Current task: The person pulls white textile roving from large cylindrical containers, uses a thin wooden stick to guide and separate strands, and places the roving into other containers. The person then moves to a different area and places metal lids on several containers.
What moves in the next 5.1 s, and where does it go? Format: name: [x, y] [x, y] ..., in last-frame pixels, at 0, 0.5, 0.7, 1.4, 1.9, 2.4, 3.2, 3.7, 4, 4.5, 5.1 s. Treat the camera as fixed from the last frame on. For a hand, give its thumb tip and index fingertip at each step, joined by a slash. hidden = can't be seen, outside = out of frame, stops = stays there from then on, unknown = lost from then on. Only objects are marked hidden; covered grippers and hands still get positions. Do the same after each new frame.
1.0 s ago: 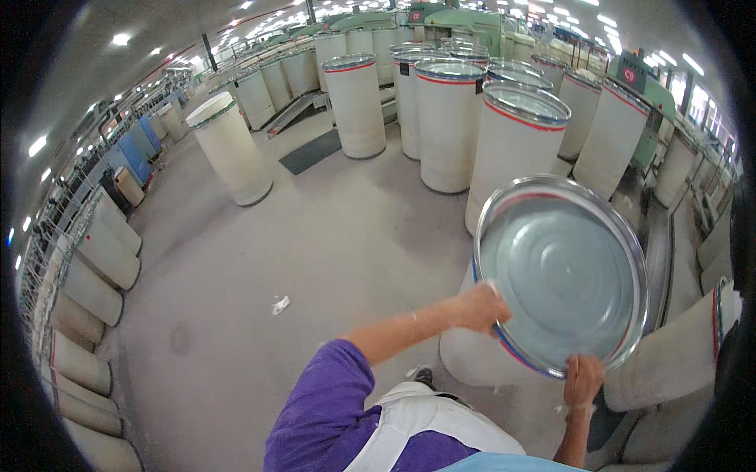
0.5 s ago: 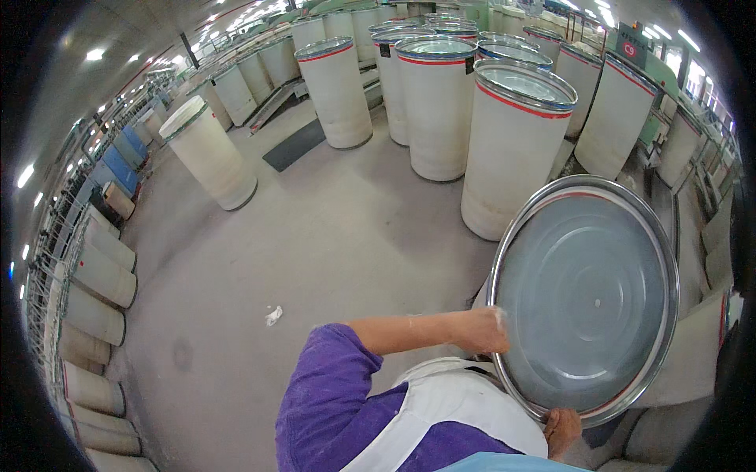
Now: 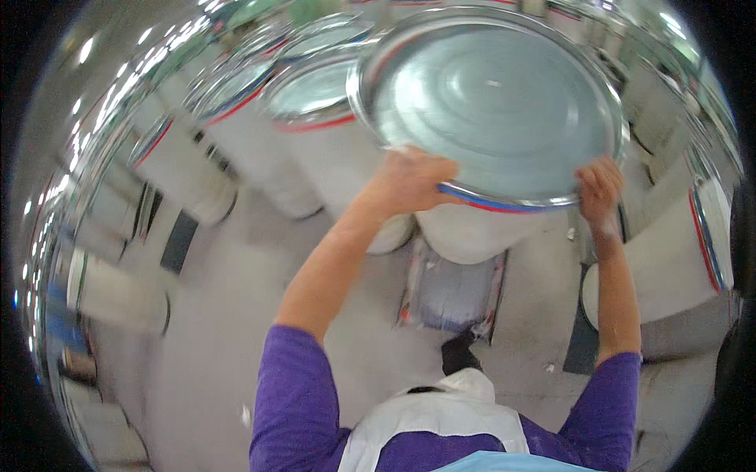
white can with red and blue stripes and metal top: [482, 159] [486, 89] [484, 84] [476, 66] [473, 60] [471, 49] [468, 42] stops
white can with red and blue stripes and metal top: [340, 151] [340, 151] [340, 151] [340, 151] [340, 151] [340, 151] [340, 151] [340, 151] [343, 149] [345, 138] [412, 129]
thin wooden stick: hidden hidden [571, 346] [619, 233] [616, 190] [611, 158] [578, 128] [561, 114] [544, 97] hidden hidden
left hand: [459, 202]/[439, 183] [531, 32]/[513, 10] [517, 13]/outside [512, 6]/outside [505, 3]/outside [503, 2]/outside [521, 76]/[519, 74] [456, 116]/[444, 117] [380, 76]/[364, 68] [393, 76]/[389, 79] [496, 120]/[502, 118]
right hand: [585, 173]/[582, 175] [555, 263]/[552, 256] [568, 343]/[567, 349] [626, 218]/[617, 224] [609, 209]/[606, 218] [607, 148]/[604, 156] [584, 129]/[583, 135] [560, 117]/[561, 123] [543, 98]/[545, 105] [505, 84]/[508, 87] [438, 64]/[435, 65]

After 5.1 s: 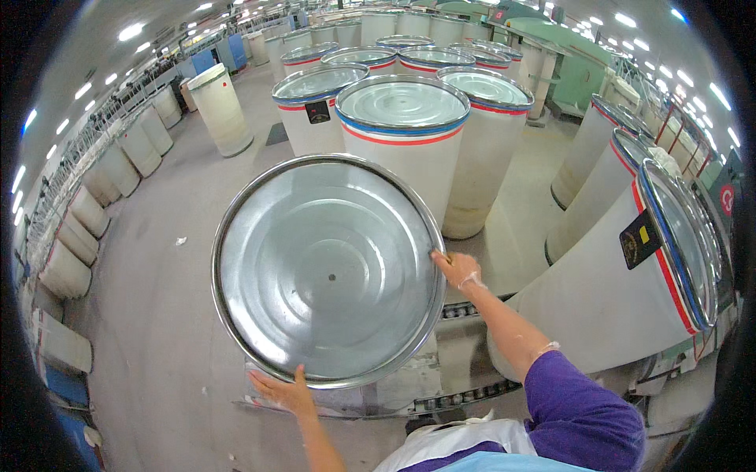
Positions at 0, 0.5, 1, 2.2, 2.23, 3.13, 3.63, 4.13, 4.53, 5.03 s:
white can with red and blue stripes and metal top: [331, 274] [345, 299] [401, 363] [561, 320] [562, 319] [533, 408] hidden hidden hidden hidden
thin wooden stick: hidden hidden hidden [664, 381] [660, 385] outside outside hidden hidden hidden
left hand: [294, 371]/[261, 370] [312, 389]/[302, 385] outside/[302, 463] [375, 356]/[373, 281] [402, 346]/[408, 272] [525, 453]/[521, 452] outside unknown
right hand: [432, 264]/[447, 260] [448, 315]/[454, 317] [522, 399]/[523, 395] [678, 358]/[656, 365] [675, 364]/[653, 370] outside outside unknown

